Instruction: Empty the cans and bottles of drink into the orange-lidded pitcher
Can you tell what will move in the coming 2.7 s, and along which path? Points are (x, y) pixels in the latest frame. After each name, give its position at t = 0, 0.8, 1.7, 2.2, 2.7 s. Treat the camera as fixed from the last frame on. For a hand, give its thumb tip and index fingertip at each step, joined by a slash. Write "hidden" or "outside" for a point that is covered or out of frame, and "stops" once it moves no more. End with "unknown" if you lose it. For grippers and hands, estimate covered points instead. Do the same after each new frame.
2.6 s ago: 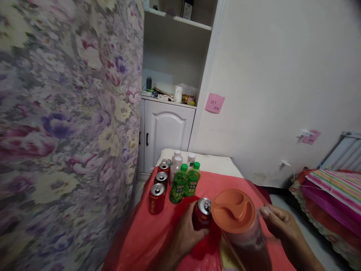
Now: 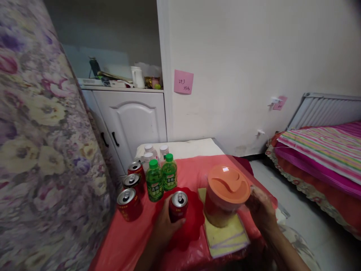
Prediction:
left hand: (184, 217)/(176, 195) (184, 219)/(176, 196) (180, 225)/(174, 199) (182, 226)/(176, 200) (182, 228)/(176, 198)

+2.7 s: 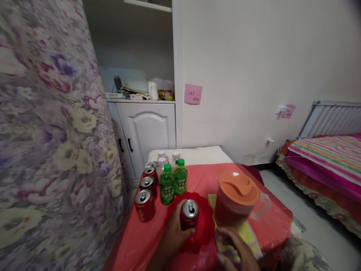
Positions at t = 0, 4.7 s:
red drink can: (190, 215) (235, 160)

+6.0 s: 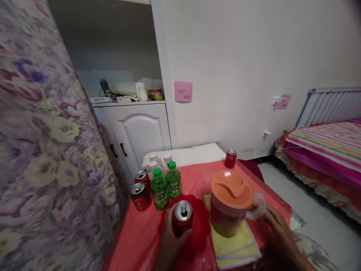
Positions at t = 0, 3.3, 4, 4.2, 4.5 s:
orange-lidded pitcher: (230, 203) hidden (223, 226) stops
left hand: (189, 226)/(178, 206) (186, 230)/(176, 208) (188, 238)/(181, 207) stops

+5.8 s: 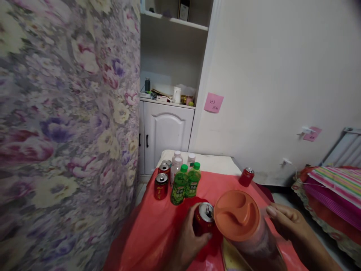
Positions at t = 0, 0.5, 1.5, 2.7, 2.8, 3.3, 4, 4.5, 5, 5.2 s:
orange-lidded pitcher: (247, 234) (248, 234) (252, 230) (257, 229) (257, 229) stops
right hand: (267, 207)/(285, 226) (269, 204)/(286, 224) (272, 201)/(291, 220) (273, 199)/(292, 217) (273, 199)/(293, 217) (271, 200)/(293, 217) stops

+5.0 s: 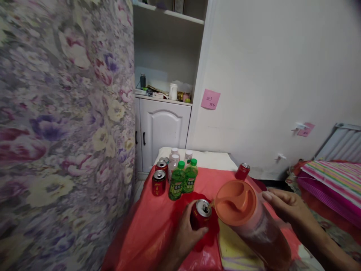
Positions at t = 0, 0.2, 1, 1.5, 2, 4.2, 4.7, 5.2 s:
orange-lidded pitcher: (250, 222) (250, 222) (248, 223) (246, 224) (241, 226) hidden (239, 202) (239, 202)
left hand: (203, 230)/(198, 202) (203, 230)/(199, 202) (203, 230)/(198, 202) (204, 231)/(199, 202) (203, 229)/(197, 201) (200, 219)/(191, 198) stops
right hand: (262, 192)/(281, 208) (261, 192)/(282, 208) (258, 192)/(280, 208) (257, 193)/(278, 208) (255, 194)/(274, 211) unknown

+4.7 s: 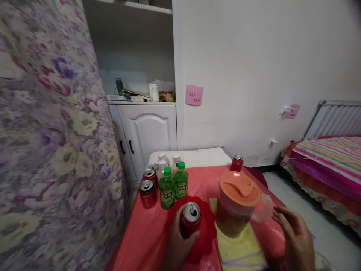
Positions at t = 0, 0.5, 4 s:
right hand: (280, 216)/(279, 211) (203, 251)/(205, 220) unknown

